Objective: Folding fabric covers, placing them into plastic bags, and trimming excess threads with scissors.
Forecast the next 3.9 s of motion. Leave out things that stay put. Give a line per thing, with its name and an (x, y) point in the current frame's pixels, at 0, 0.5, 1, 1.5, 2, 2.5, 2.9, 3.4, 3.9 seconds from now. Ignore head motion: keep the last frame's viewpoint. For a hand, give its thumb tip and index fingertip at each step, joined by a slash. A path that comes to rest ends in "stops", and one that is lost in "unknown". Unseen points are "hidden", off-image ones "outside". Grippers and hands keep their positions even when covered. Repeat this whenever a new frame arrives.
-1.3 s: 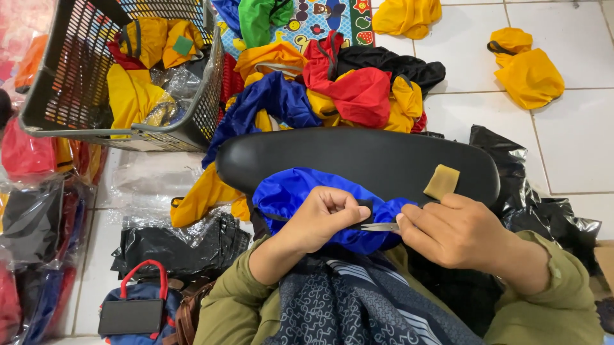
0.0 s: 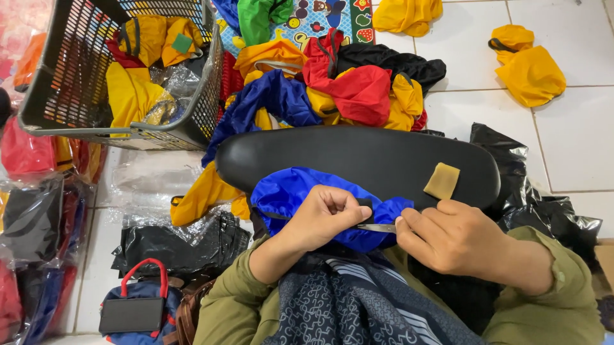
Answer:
bright blue fabric cover with black trim: (321, 196) (326, 197) (351, 205) (346, 178) (301, 179) (326, 169) (336, 167) (361, 182) (365, 187)
black-handled scissors: (393, 228) (440, 229) (419, 177) (473, 171) (392, 202) (427, 192) (430, 222) (477, 220) (483, 195)
left hand: (370, 208)/(348, 227) (363, 201)/(334, 223) (344, 212)/(330, 213) (323, 183)/(320, 178) (365, 199)/(367, 200) (372, 223)/(373, 213) (366, 201)/(364, 182) (314, 181)/(325, 168) (325, 158)/(320, 167)
right hand: (402, 217)/(411, 225) (406, 249)/(440, 217) (407, 184)/(422, 171) (448, 154)/(472, 160) (366, 202)/(374, 190) (406, 179)/(418, 177) (397, 216)/(417, 210) (449, 208)/(463, 204) (457, 200)/(463, 193)

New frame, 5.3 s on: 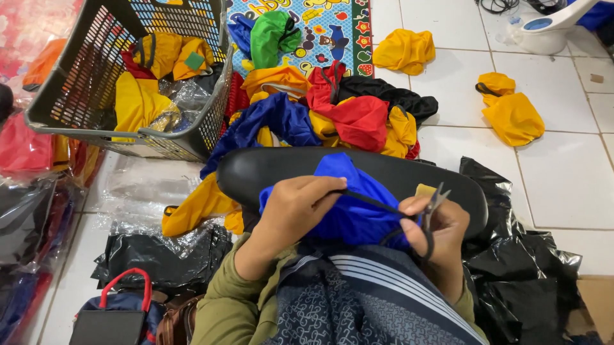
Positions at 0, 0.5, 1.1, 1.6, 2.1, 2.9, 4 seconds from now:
bright blue fabric cover with black trim: (350, 206) (373, 211) (380, 216) (355, 197) (386, 196) (382, 208) (319, 203)
black-handled scissors: (428, 213) (510, 211) (518, 209) (412, 222) (529, 198) (532, 199) (384, 217)
left hand: (337, 192)/(348, 186) (309, 199)/(312, 197) (313, 203)/(321, 208) (382, 208)/(384, 208) (308, 192)/(336, 180) (277, 190)/(290, 193) (345, 195)/(356, 183)
right hand: (397, 222)/(405, 215) (492, 216)/(493, 209) (505, 216)/(504, 209) (382, 226)/(397, 199) (502, 198)/(513, 187) (510, 198)/(521, 188) (354, 214)/(374, 210)

